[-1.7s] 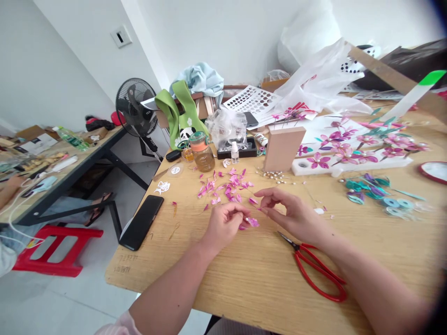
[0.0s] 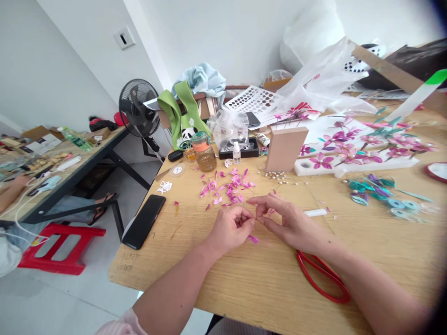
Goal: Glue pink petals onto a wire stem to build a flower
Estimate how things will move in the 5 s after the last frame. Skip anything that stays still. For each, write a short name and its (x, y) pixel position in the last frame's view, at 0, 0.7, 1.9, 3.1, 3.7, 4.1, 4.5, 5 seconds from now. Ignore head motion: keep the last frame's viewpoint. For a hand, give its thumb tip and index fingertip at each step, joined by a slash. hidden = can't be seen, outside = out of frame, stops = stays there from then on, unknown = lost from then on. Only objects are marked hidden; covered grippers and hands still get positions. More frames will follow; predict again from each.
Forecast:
red-handled scissors: (316, 270) (307, 265) (267, 243) (260, 245) (266, 244) (301, 260) (305, 265) (305, 265)
pink petal flower on wire stem: (252, 237) (242, 221) (238, 216) (243, 222) (243, 222) (246, 226) (253, 238) (253, 239)
left hand: (255, 222)/(253, 222) (250, 209)/(247, 211) (244, 205)/(243, 209) (252, 214)/(248, 215) (253, 214)/(249, 216) (256, 216)/(251, 218) (264, 226)/(259, 226) (265, 225)/(261, 228)
right hand: (262, 216)/(248, 204) (311, 264)/(326, 276) (262, 247)/(268, 250) (255, 239)/(265, 254) (263, 241)/(273, 255) (303, 266)/(312, 275) (271, 228)/(268, 230) (266, 223)/(267, 230)

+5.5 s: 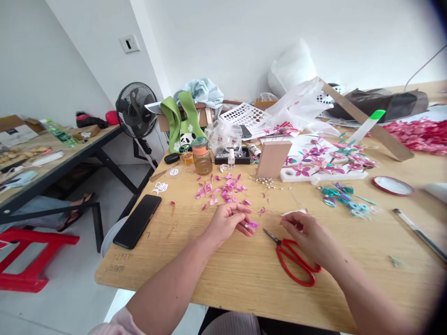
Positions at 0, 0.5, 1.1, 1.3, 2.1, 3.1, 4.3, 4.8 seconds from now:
small white glue tube: (294, 212) (294, 212) (294, 212) (294, 212) (281, 186) (265, 199) (263, 202) (263, 202)
pink petal flower on wire stem: (251, 224) (258, 222) (257, 223) (257, 223) (254, 219) (248, 216) stops
left hand: (250, 215)/(251, 213) (262, 227)/(255, 218) (262, 225)/(253, 220) (261, 225)/(253, 220) (258, 221)/(251, 217) (254, 215)/(247, 214) stops
right hand: (282, 221)/(282, 228) (290, 224)/(288, 232) (293, 226)/(290, 232) (300, 222)/(296, 226) (277, 187)/(275, 186) (265, 198)/(264, 205) (261, 200)/(262, 207) (261, 200)/(262, 207)

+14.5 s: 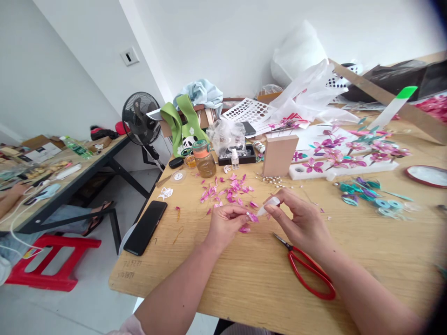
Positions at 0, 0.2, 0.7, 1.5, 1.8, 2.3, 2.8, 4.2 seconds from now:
small white glue tube: (268, 206) (270, 205) (286, 195) (314, 208) (311, 209) (311, 204) stops
left hand: (256, 217)/(251, 215) (256, 217)/(251, 215) (256, 217)/(250, 215) (256, 219)/(252, 216) (257, 219)/(251, 217) (258, 221)/(252, 217) (258, 220)/(252, 216) (244, 214)/(246, 207)
right hand: (267, 204)/(269, 211) (268, 204)/(271, 211) (284, 192)/(283, 197) (318, 210)/(313, 209) (316, 209)/(309, 209) (307, 230)/(303, 232) (306, 232)/(304, 235) (254, 207)/(257, 210)

